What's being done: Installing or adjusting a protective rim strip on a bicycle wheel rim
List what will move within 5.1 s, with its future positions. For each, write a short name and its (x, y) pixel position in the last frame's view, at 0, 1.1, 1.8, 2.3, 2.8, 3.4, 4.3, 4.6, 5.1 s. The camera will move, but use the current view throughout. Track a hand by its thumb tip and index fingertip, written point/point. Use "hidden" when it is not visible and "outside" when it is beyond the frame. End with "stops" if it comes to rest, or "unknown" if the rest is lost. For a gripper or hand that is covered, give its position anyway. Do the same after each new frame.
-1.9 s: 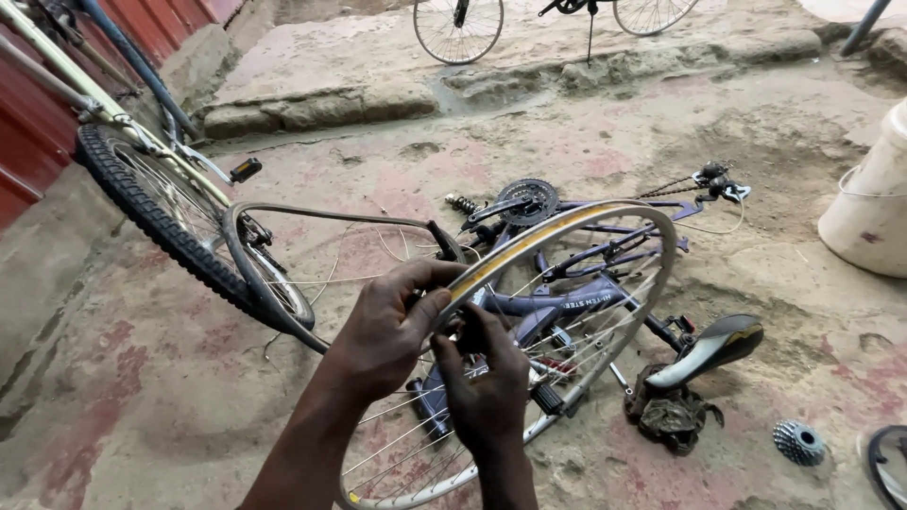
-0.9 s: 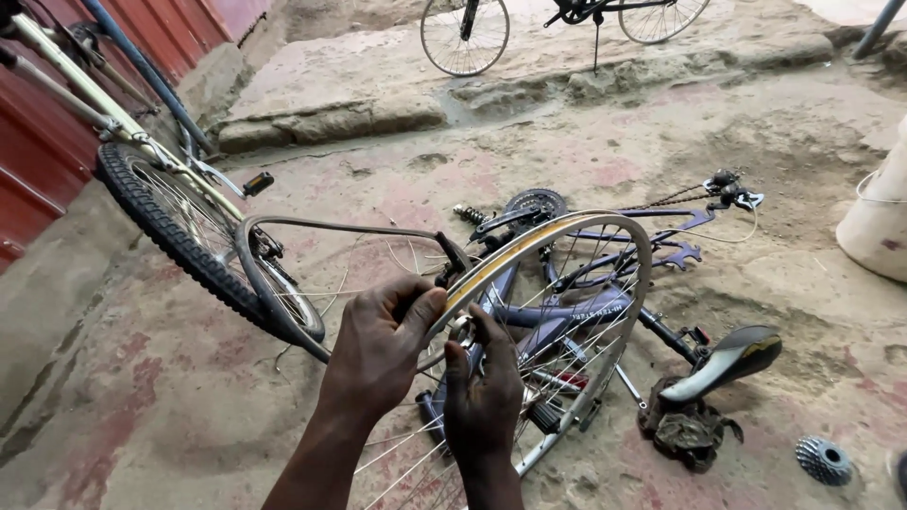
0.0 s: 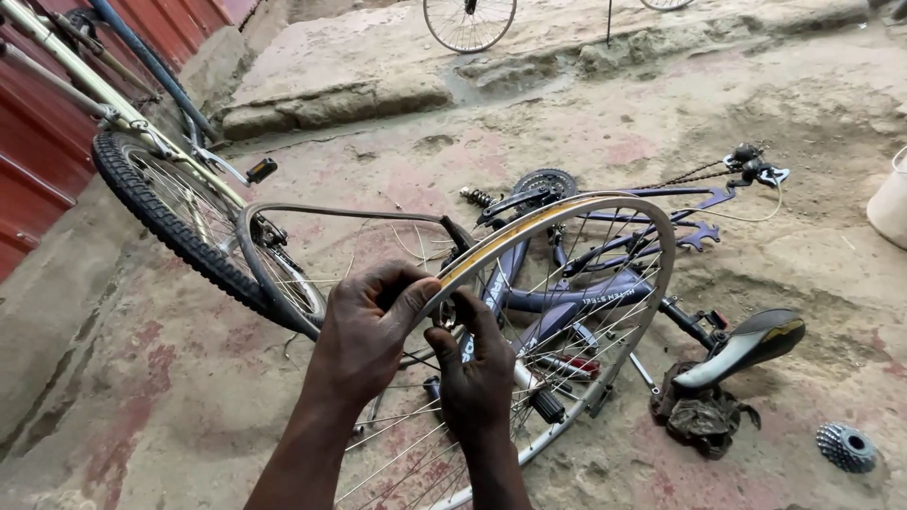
small metal spoke wrench: (445, 316) (440, 323) (437, 325) (449, 343) (459, 359) hidden hidden hidden (466, 362)
left hand: (435, 290)/(441, 293) (449, 291)/(441, 298) (450, 296)/(440, 312) (466, 331)/(453, 310) (454, 318)/(445, 314) (460, 321)/(442, 313) (485, 322)/(442, 322) (468, 325)/(442, 324) (452, 318)/(442, 307)
right hand: (426, 332)/(453, 291) (460, 306)/(429, 331) (452, 309)/(424, 327) (464, 302)/(444, 352) (446, 326)/(459, 311) (462, 319)/(434, 349) (448, 343)/(445, 328) (468, 320)/(447, 360) (450, 331)/(463, 315)

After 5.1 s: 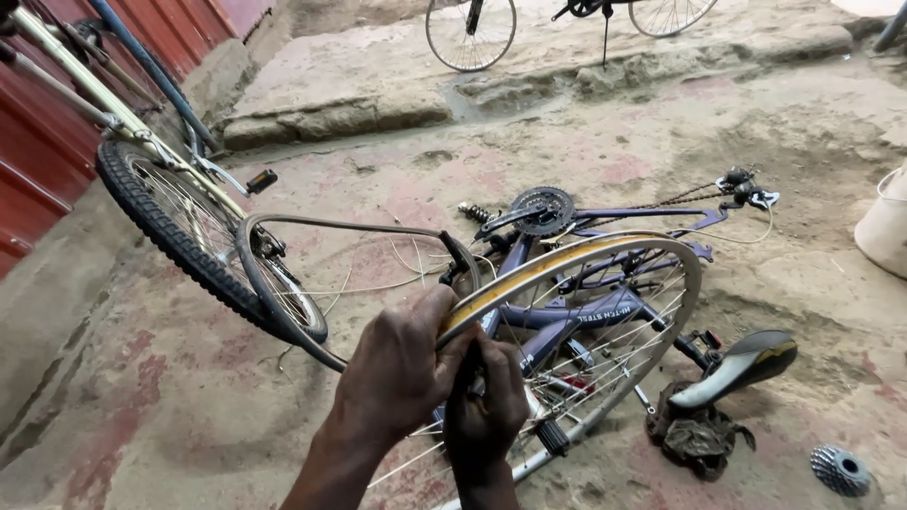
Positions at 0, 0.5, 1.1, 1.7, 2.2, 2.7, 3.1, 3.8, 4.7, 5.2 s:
small metal spoke wrench: (476, 380) (473, 375) (469, 370) (472, 358) (474, 348) hidden hidden hidden hidden hidden
left hand: (465, 335)/(455, 324) (473, 341)/(465, 322) (461, 327)/(449, 326) (473, 339)/(456, 328) (456, 331)/(441, 334) (473, 339)/(452, 335) (463, 335)/(444, 340) (457, 321)/(443, 333) (467, 330)/(446, 328) (460, 325)/(439, 323)
right hand: (460, 348)/(474, 332) (474, 344)/(452, 368) (451, 343)/(469, 318) (473, 335)/(439, 359) (448, 347)/(478, 320) (465, 341)/(458, 335) (474, 331)/(447, 368) (444, 341)/(449, 318) (482, 327)/(455, 373) (448, 346)/(462, 317)

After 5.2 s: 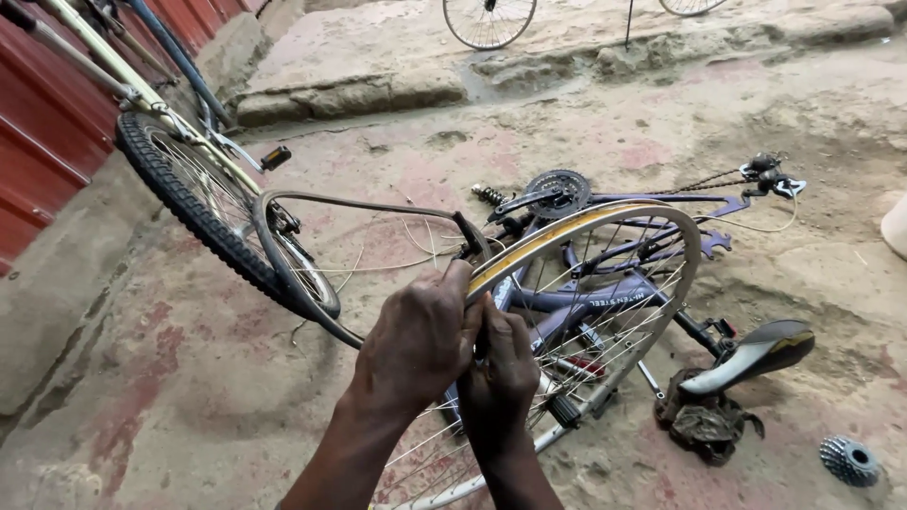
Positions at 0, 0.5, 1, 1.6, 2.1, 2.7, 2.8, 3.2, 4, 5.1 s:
silver bicycle wheel with yellow rim strip: (530, 361) (541, 358) (551, 364) (541, 376) (535, 377) (535, 376) (532, 380) (541, 379) (530, 366) (532, 354)
left hand: (481, 304)/(460, 301) (498, 317)/(469, 319) (508, 366)/(516, 287) (506, 338)/(482, 316) (523, 347)/(502, 315) (521, 334)/(489, 319) (522, 326)/(486, 317) (522, 365)/(507, 317) (506, 311)/(482, 298) (502, 297)/(477, 288)
right hand: (467, 325)/(483, 296) (491, 329)/(477, 346) (510, 322)/(490, 339) (504, 342)/(471, 347) (478, 334)/(445, 357) (525, 334)/(488, 342) (522, 335)/(474, 344) (507, 357)/(497, 360) (481, 322)/(487, 313) (490, 313)/(481, 324)

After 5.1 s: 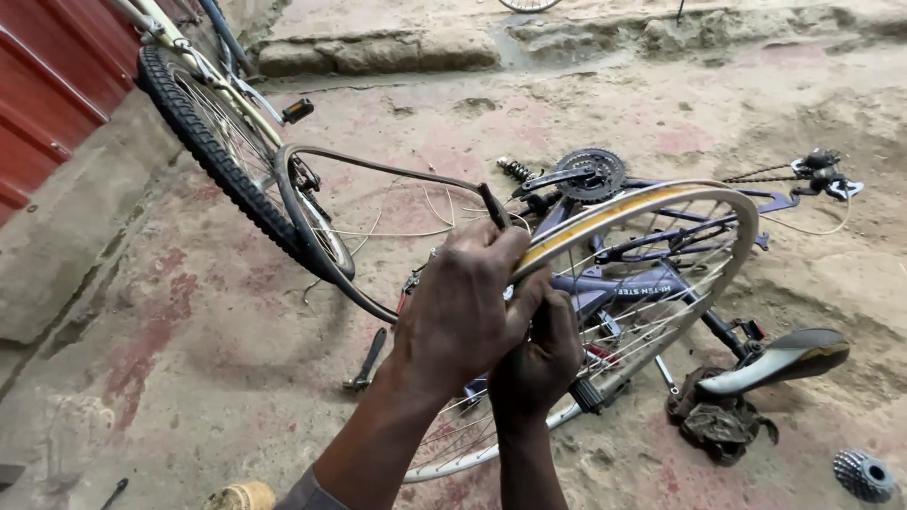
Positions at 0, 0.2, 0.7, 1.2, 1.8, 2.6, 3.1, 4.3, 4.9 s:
silver bicycle wheel with yellow rim strip: (567, 336) (568, 333) (576, 351) (552, 356) (568, 349) (545, 338) (547, 338) (560, 350) (575, 385)
left hand: (543, 275)/(518, 263) (549, 285)/(538, 264) (553, 353)/(550, 292) (550, 307)/(525, 268) (545, 292)/(539, 265) (529, 265)/(503, 247) (553, 269)/(511, 257) (529, 289)/(497, 292) (564, 318)/(559, 275)
right hand: (524, 290)/(513, 300) (558, 285)/(517, 313) (513, 320)/(500, 319) (505, 323)/(528, 304) (555, 276)/(525, 313) (504, 310)/(533, 287) (520, 297)/(502, 308) (528, 289)/(495, 314) (551, 295)/(513, 347)

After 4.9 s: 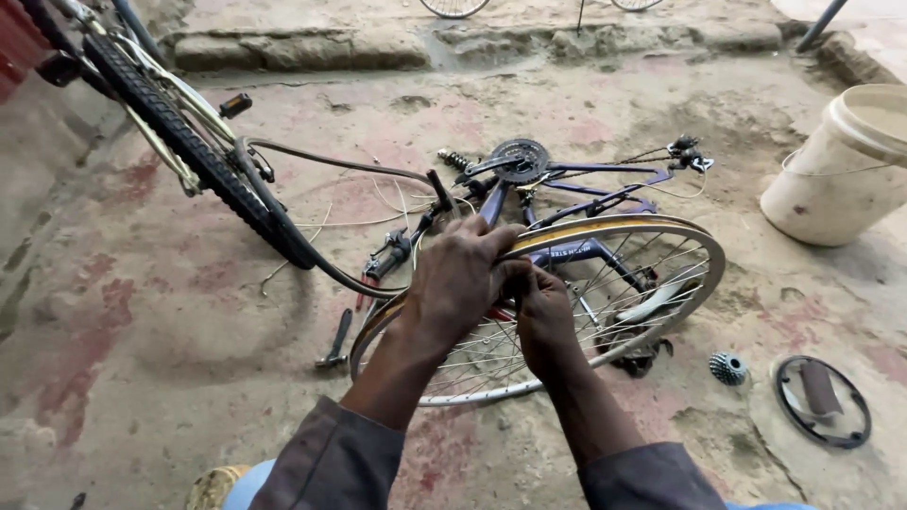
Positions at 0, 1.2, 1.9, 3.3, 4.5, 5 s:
silver bicycle wheel with yellow rim strip: (536, 312) (535, 312) (531, 301) (530, 298) (539, 291) (545, 292)
left hand: (526, 264)/(521, 234) (501, 252)/(491, 243) (508, 248)/(479, 238) (481, 256)/(482, 236) (494, 244)/(486, 236) (497, 252)/(488, 227)
right hand: (516, 248)/(490, 288) (497, 265)/(504, 252) (504, 253)/(480, 271) (490, 250)/(463, 263) (482, 258)/(461, 258) (493, 243)/(463, 272)

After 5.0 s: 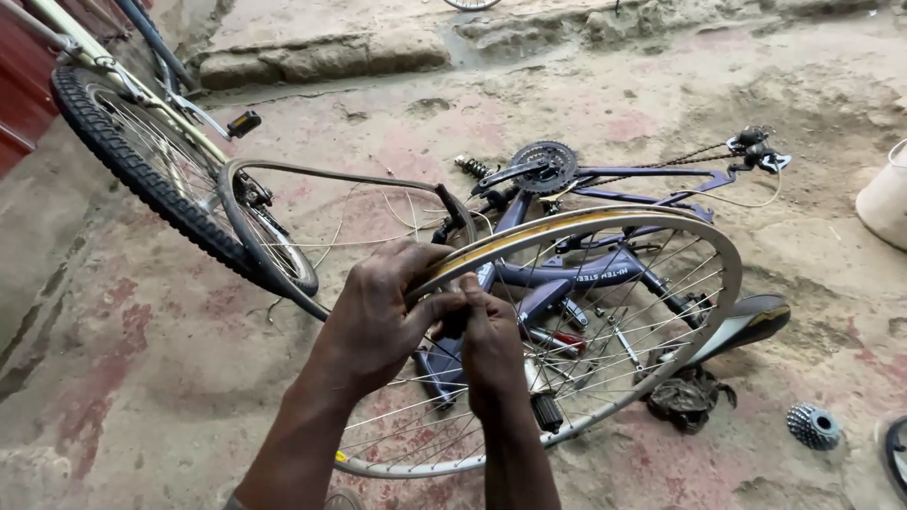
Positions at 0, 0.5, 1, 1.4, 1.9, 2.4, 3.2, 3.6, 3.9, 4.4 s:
left hand: (469, 299)/(458, 265) (456, 287)/(446, 274) (459, 287)/(442, 288) (448, 289)/(449, 273) (452, 289)/(454, 272) (469, 287)/(453, 279) (474, 278)/(437, 292) (451, 320)/(466, 266) (468, 302)/(456, 263) (471, 279)/(443, 289)
right hand: (472, 279)/(436, 317) (440, 308)/(462, 284) (466, 294)/(437, 305) (436, 319)/(464, 283) (469, 278)/(435, 317) (465, 292)/(433, 307) (448, 310)/(456, 293) (468, 280)/(446, 310) (472, 302)/(467, 281) (451, 307)/(453, 297)

